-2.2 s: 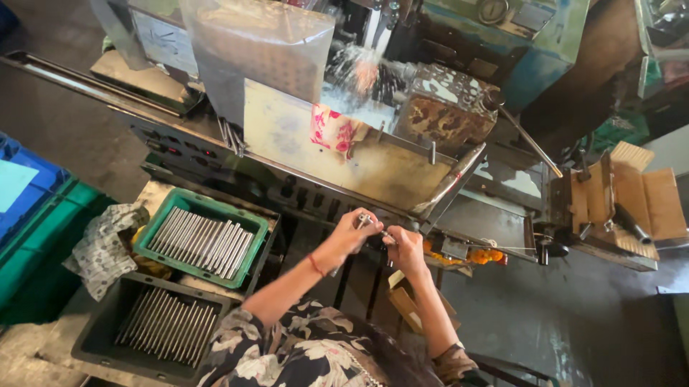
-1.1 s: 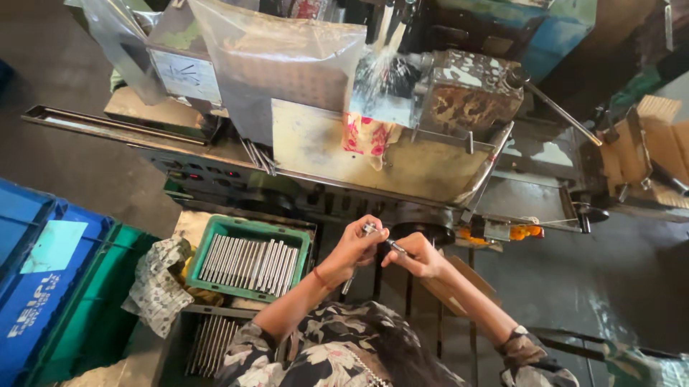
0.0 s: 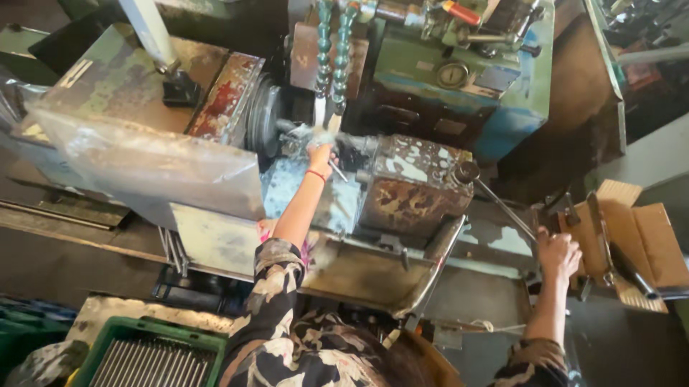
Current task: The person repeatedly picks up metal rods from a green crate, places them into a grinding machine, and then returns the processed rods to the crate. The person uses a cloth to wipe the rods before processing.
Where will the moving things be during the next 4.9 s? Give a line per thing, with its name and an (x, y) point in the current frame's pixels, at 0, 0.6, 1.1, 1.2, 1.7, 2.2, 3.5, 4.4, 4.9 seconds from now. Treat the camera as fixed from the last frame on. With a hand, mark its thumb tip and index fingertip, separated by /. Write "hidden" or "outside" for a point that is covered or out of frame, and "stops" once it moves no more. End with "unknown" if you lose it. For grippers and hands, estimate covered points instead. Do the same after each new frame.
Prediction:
small metal T-wrench: hidden hidden hidden hidden hidden hidden hidden (180, 363) (138, 381)
metal drive dog clamp: hidden hidden (316, 126) (315, 128) (302, 133) (301, 132) hidden hidden hidden
metal drive dog clamp: hidden (302, 132) (322, 130) (320, 131) hidden hidden (229, 274) outside outside
steel rod: (336, 170) (331, 159) (336, 138) (337, 139) (321, 140) (319, 135) (312, 144) hidden hidden
steel rod: hidden (323, 140) (335, 143) (335, 144) (319, 143) (317, 139) (229, 281) outside outside
left hand: (335, 135)/(327, 135) (326, 132)/(318, 125) (338, 123)/(326, 120) (338, 124)/(324, 121) (324, 126)/(304, 122) (320, 122)/(299, 118) (246, 267)/(239, 275) (149, 374)/outside (108, 372)/(115, 386)
right hand: (545, 220)/(554, 233) (544, 232)/(541, 248) (556, 225)/(549, 239) (557, 225)/(549, 241) (557, 224)/(551, 237) (542, 233)/(538, 249) (408, 330)/(402, 318) (179, 348)/(176, 359) (124, 384)/(126, 374)

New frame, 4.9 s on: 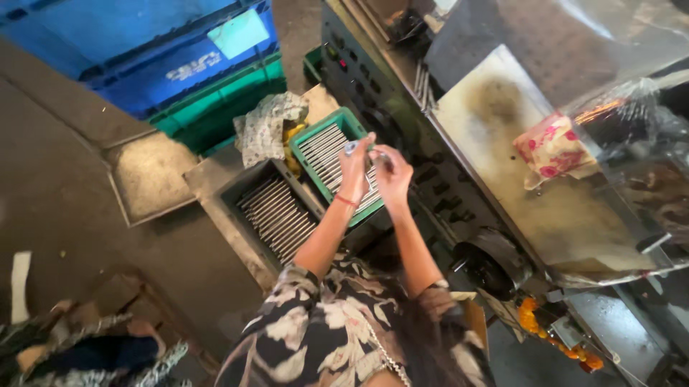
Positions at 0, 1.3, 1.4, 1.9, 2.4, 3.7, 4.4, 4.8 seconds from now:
small metal T-wrench: (384, 161) (469, 259) (462, 257) (450, 247) (481, 272) (499, 375) outside (482, 366)
metal drive dog clamp: (351, 148) (455, 239) (449, 238) (435, 226) (467, 242) (496, 343) (495, 358) (475, 334)
steel rod: hidden hidden (275, 225) (373, 202) (458, 246) (481, 342) (445, 365) (436, 355)
left hand: (371, 140)/(367, 153) (291, 224)/(282, 209) (289, 223)/(280, 211) (383, 200)/(389, 196) (471, 256)/(477, 243) (506, 366)/(501, 352) (509, 374)/(498, 368) (488, 344)/(481, 343)
right hand: (378, 155)/(380, 150) (471, 259)/(469, 255) (464, 258)/(463, 255) (450, 246)/(449, 240) (482, 272)/(480, 265) (493, 366)/(497, 357) outside (475, 367)/(472, 380)

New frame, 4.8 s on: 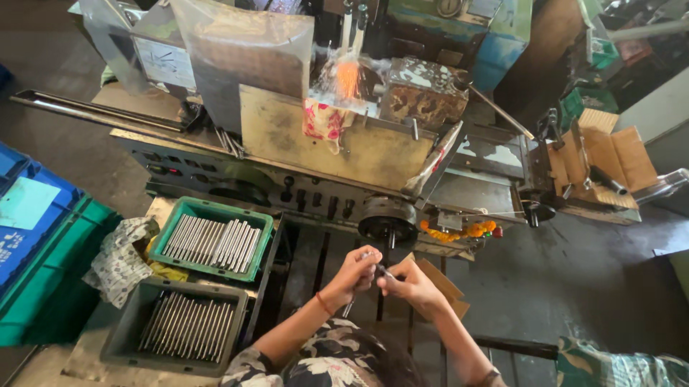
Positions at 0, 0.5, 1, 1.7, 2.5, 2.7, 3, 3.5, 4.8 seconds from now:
small metal T-wrench: (386, 274) (371, 280) (334, 228) (435, 143) hidden hidden hidden hidden hidden
metal drive dog clamp: (365, 257) (256, 266) (246, 223) (325, 118) hidden hidden hidden hidden (337, 56)
steel rod: (354, 295) (270, 278) (257, 243) (318, 148) (357, 83) (358, 84) (357, 86) (355, 85) (356, 67)
left hand: (377, 256)/(374, 260) (249, 249)/(251, 263) (245, 211)/(243, 227) (331, 120)/(330, 121) (347, 46)/(347, 56) (348, 49)/(348, 55) (348, 53)/(347, 57) (349, 56)/(345, 57) (357, 56)/(344, 53)
right hand: (381, 278)/(391, 289) (362, 271)/(371, 283) (324, 223)/(337, 232) (429, 136)/(434, 147) (522, 118)/(522, 137) (526, 117)/(525, 138) (528, 116)/(527, 138) (530, 118)/(528, 138) (534, 118)/(532, 135)

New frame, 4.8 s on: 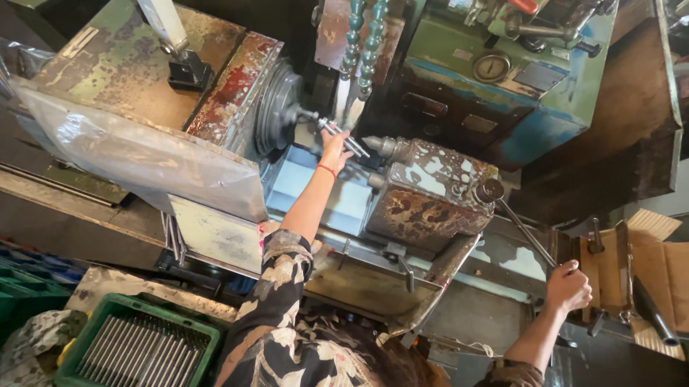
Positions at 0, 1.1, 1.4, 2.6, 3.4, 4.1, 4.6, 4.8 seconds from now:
steel tailstock lever: (527, 232) (528, 234) (525, 237) (532, 251) stops
small metal T-wrench: hidden hidden hidden (421, 379) (173, 342) (153, 356) (235, 354) (279, 375)
metal drive dog clamp: (326, 126) hidden hidden (254, 236) (126, 363) (119, 360) (203, 347) (253, 368)
metal drive dog clamp: (324, 123) (314, 127) (314, 126) (298, 135) hidden hidden hidden hidden
steel rod: (343, 144) (332, 135) (332, 134) (251, 245) (126, 373) (130, 385) (132, 357) (147, 354)
steel rod: (348, 140) (337, 132) (338, 131) (324, 143) hidden hidden hidden hidden
left hand: (350, 127)/(334, 117) (337, 122)/(316, 113) (338, 120)/(315, 112) (274, 235)/(268, 245) (144, 346)/(137, 370) (126, 353)/(138, 360) (137, 351)/(137, 342) (156, 345)/(159, 337)
right hand: (577, 254)/(569, 270) (569, 258)/(564, 273) (564, 265)/(558, 277) (438, 346)/(429, 347) (180, 332)/(180, 346) (136, 359)/(139, 348) (232, 353)/(234, 347) (276, 373)/(278, 366)

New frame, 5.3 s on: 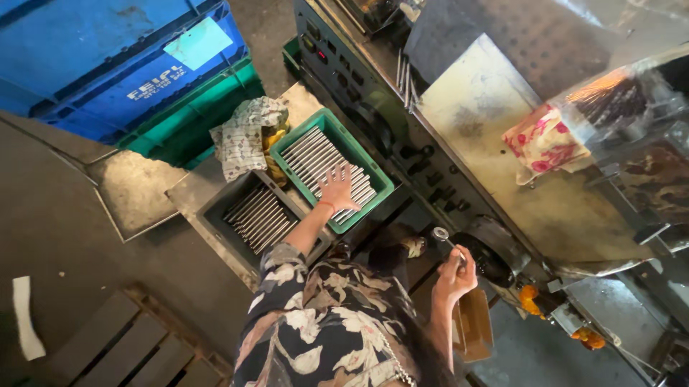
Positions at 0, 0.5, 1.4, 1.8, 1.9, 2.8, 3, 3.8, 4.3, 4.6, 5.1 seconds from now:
small metal T-wrench: (456, 250) (459, 259) (452, 254) (440, 253) (438, 254) (450, 235) (437, 239) (458, 252) (473, 269) (492, 269) (554, 249)
metal drive dog clamp: (440, 233) (444, 241) (437, 238) (425, 238) (423, 238) (428, 215) (425, 235) (439, 226) (468, 237) (482, 236) (553, 206)
steel rod: hidden hidden hidden (274, 231) (278, 225) (413, 223) (414, 240) (427, 232) (423, 254) (439, 260) (505, 225)
left hand: (361, 212)/(348, 162) (346, 177)/(340, 163) (284, 198)/(273, 187) (283, 229)/(281, 222) (289, 216)/(286, 215) (438, 227)/(434, 213) (431, 252)/(434, 233) (460, 242)/(451, 233) (479, 249)/(473, 246) (497, 250)/(488, 245) (567, 219)/(560, 219)
right hand: (456, 251)/(458, 246) (458, 259)/(461, 255) (450, 254)/(453, 249) (439, 255)/(442, 250) (436, 254)/(440, 249) (455, 240)/(450, 232) (449, 235)/(440, 249) (449, 252)/(461, 247) (460, 273)/(452, 272) (483, 272)/(482, 284) (543, 245)/(534, 257)

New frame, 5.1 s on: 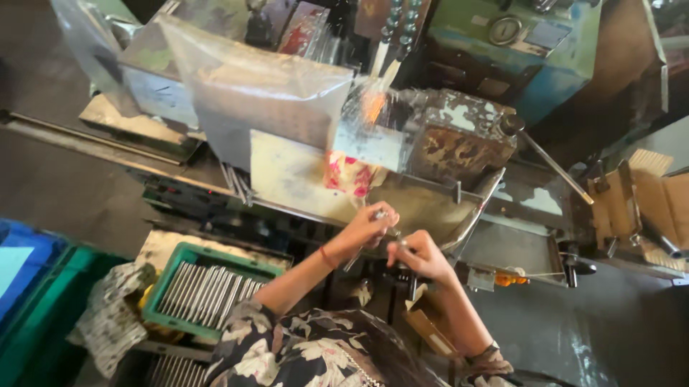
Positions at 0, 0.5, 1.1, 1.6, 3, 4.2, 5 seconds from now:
small metal T-wrench: (403, 245) (595, 178) hidden hidden hidden hidden hidden
metal drive dog clamp: (379, 215) hidden hidden hidden (367, 81) (350, 83) (348, 83)
metal drive dog clamp: hidden hidden hidden hidden (372, 85) (357, 85) (356, 86)
steel rod: hidden hidden hidden hidden (384, 95) (371, 91) (368, 93)
steel rod: (358, 250) (392, 125) (384, 120) (381, 117) (388, 92) (375, 88) (372, 90)
left hand: (393, 219)/(391, 221) (392, 91)/(389, 95) (380, 80)/(381, 81) (379, 77)/(377, 81) (387, 75)/(376, 73) (375, 77)/(354, 75) (373, 77)/(352, 78)
right hand: (392, 248)/(396, 260) (579, 166)/(585, 179) (589, 176)/(582, 193) (592, 177)/(585, 191) (596, 175)/(588, 188) (583, 185)/(578, 199) (571, 195)/(572, 198)

